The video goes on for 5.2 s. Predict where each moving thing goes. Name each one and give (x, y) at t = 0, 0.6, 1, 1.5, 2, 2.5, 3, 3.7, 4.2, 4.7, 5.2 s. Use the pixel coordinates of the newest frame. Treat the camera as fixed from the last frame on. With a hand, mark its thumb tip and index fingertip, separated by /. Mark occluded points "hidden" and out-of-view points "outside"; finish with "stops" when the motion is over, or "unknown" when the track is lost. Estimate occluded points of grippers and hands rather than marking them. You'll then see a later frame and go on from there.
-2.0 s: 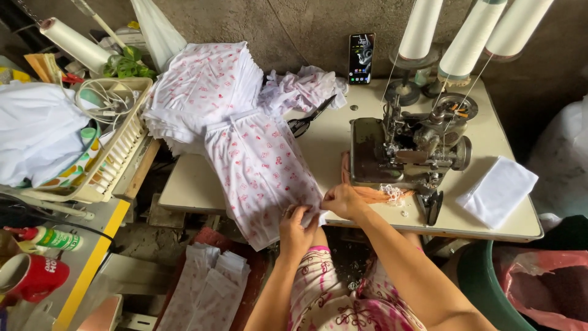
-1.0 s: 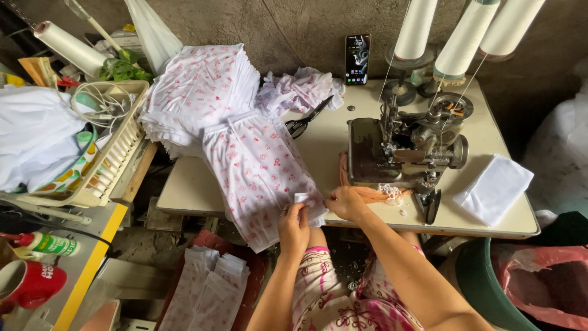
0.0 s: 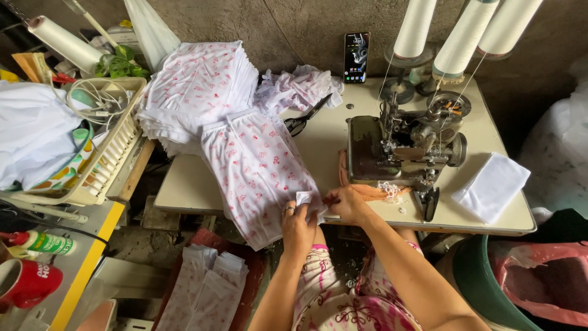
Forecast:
left hand: (315, 213)/(309, 206) (308, 210)/(308, 208) (298, 209)/(298, 204) (310, 211)/(309, 210) (317, 214)/(312, 208) (304, 213)/(309, 215) (308, 210)/(308, 207) (310, 207)/(306, 205) (314, 216)/(308, 204) (308, 207)/(307, 206) (296, 208)/(295, 205)
right hand: (327, 210)/(322, 207) (334, 205)/(325, 205) (335, 207)/(326, 207) (329, 204)/(318, 200) (321, 206)/(324, 208) (328, 205)/(330, 205) (329, 206)/(325, 206) (316, 203)/(321, 202) (319, 204)/(324, 206) (314, 207)/(322, 210) (324, 205)/(329, 207)

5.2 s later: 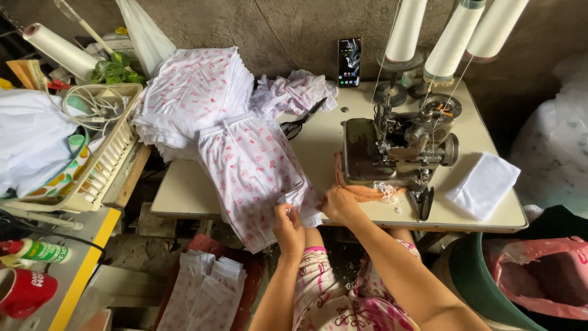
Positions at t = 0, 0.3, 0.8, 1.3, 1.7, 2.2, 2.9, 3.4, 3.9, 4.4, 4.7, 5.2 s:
pink-printed white fabric scrap: (284, 97) (284, 97) (284, 97) (284, 97) (284, 97) (291, 52) (353, 234) (425, 266) (383, 277) (397, 260) (401, 261) (419, 275)
left hand: (293, 212)/(292, 208) (317, 211)/(307, 202) (285, 205)/(283, 209) (321, 216)/(329, 216) (288, 116)/(292, 111) (268, 26)/(268, 20) (337, 174)/(358, 161) (432, 297)/(400, 206) (382, 219)/(399, 211) (346, 229)/(349, 224) (348, 227)/(343, 219) (433, 215)/(448, 214)
right hand: (322, 208)/(326, 210) (315, 203)/(319, 207) (321, 207)/(328, 206) (352, 227)/(353, 217) (359, 212)/(358, 207) (366, 216)/(361, 207) (362, 192)/(359, 185) (409, 219)/(416, 224) (398, 261)/(401, 212) (433, 229)/(417, 224) (459, 223)/(452, 215) (424, 191)/(423, 189)

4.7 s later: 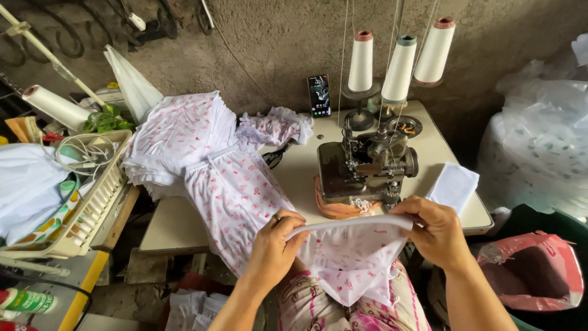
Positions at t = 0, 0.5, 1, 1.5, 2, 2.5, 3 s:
pink-printed white fabric scrap: (351, 256) (357, 261) (345, 228) (332, 229) (331, 221) (348, 235) (355, 233)
left hand: (308, 233)/(303, 226) (366, 211)/(377, 208) (354, 176)/(357, 170) (329, 183)/(328, 176) (318, 179)/(316, 174) (354, 180)/(349, 176) (372, 202)/(353, 177)
right hand: (401, 220)/(393, 213) (364, 194)/(364, 193) (348, 226)/(355, 221) (351, 247)/(347, 246) (355, 245)/(358, 244) (353, 264)/(359, 269) (365, 260)/(365, 257)

